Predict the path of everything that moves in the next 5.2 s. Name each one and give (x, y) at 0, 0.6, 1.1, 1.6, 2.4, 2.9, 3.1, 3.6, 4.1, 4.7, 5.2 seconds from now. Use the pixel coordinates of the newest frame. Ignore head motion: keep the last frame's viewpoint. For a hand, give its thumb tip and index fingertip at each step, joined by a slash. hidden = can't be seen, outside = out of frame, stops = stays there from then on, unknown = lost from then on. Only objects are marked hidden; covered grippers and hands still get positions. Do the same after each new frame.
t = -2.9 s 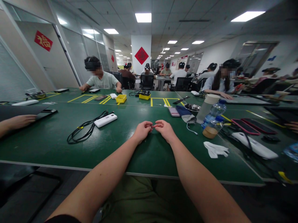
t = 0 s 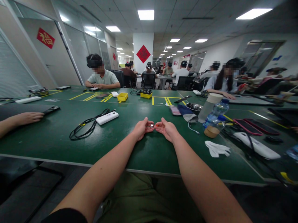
left hand: (147, 118)/(153, 123) (148, 118)/(154, 123) (152, 128)/(154, 124) (152, 127)/(155, 124) (149, 120)/(154, 123) (148, 119)/(154, 123) (152, 123)/(155, 124) (152, 125)/(155, 123) stops
right hand: (162, 118)/(158, 124) (159, 123)/(157, 124) (156, 125)/(156, 124) (156, 126)/(156, 124) (159, 121)/(157, 124) (157, 127)/(157, 125) stops

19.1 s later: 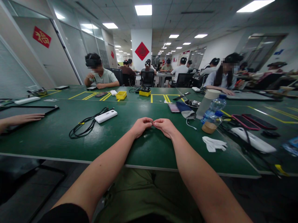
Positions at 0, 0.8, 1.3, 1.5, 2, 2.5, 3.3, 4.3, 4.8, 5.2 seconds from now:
right hand: (154, 125)/(155, 122) (161, 115)/(156, 120) (156, 124)/(155, 122) stops

